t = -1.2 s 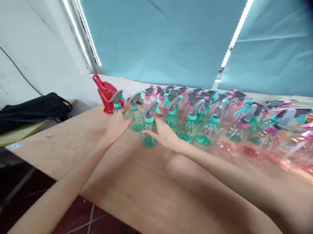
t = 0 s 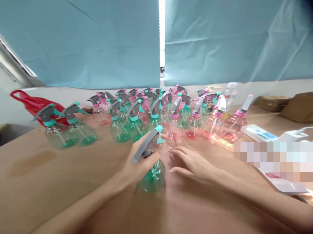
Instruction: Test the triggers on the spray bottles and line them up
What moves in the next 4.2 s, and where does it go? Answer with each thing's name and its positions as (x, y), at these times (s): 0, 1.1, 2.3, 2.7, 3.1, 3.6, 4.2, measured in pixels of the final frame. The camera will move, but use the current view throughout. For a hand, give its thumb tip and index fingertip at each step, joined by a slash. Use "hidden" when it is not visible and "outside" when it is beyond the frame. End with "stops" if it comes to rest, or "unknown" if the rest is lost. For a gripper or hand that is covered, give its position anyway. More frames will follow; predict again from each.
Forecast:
green spray bottle with grey trigger head: (152, 165) (154, 151) hidden (154, 150) stops
left hand: (158, 152)/(165, 138) (160, 142)/(168, 131) unknown
right hand: (171, 171)/(168, 152) (173, 161)/(169, 151) stops

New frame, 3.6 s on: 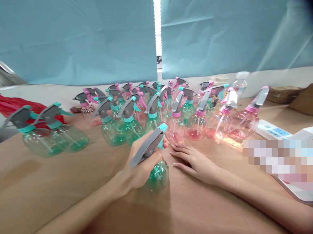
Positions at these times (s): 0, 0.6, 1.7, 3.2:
left hand: (161, 151)/(165, 150) (161, 148)/(162, 147) (163, 144)/(161, 147) (161, 147)/(165, 146)

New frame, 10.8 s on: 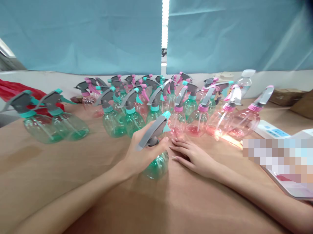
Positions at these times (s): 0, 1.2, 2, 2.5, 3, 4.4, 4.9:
green spray bottle with grey trigger head: (155, 152) (139, 158) (89, 127) (91, 123) (90, 124) (88, 118) (88, 118)
green spray bottle with grey trigger head: (112, 117) (112, 117) (112, 117) (114, 120) (112, 122) (151, 157) (155, 150)
left hand: (166, 138)/(166, 135) (141, 160)/(139, 143) (87, 124)/(81, 114) (89, 120)/(83, 110) (85, 126)/(77, 115) (159, 139)/(163, 128) (161, 133)/(166, 129)
right hand: (175, 159)/(170, 148) (158, 147)/(155, 142) (102, 123)/(115, 119) (103, 123)/(117, 118) (102, 126)/(112, 121) (180, 167)/(174, 156) (173, 149)/(166, 147)

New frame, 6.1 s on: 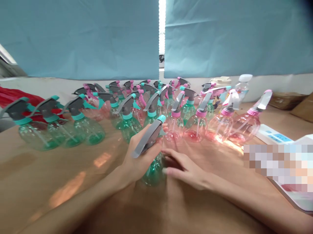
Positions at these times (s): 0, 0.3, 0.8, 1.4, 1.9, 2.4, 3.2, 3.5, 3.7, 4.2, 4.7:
left hand: (161, 141)/(159, 142) (162, 142)/(164, 136) (164, 145)/(167, 134) (164, 141)/(161, 142) (161, 142)/(166, 135) (158, 143)/(162, 143) (162, 140)/(164, 133) (162, 140)/(163, 138) (162, 140)/(162, 138) (162, 140)/(165, 133) (163, 141)/(166, 133)
right hand: (163, 174)/(156, 151) (147, 193)/(148, 149) (153, 191)/(149, 155) (166, 190)/(162, 150) (177, 168)/(171, 152) stops

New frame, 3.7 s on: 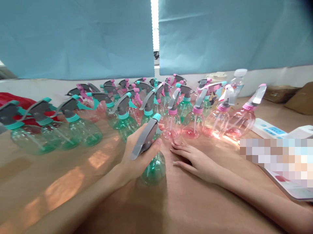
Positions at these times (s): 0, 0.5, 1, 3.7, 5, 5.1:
left hand: (159, 139)/(159, 137) (158, 139)/(161, 132) (160, 140)/(163, 132) (162, 148)/(168, 129) (161, 151)/(166, 138) (162, 151)/(170, 132)

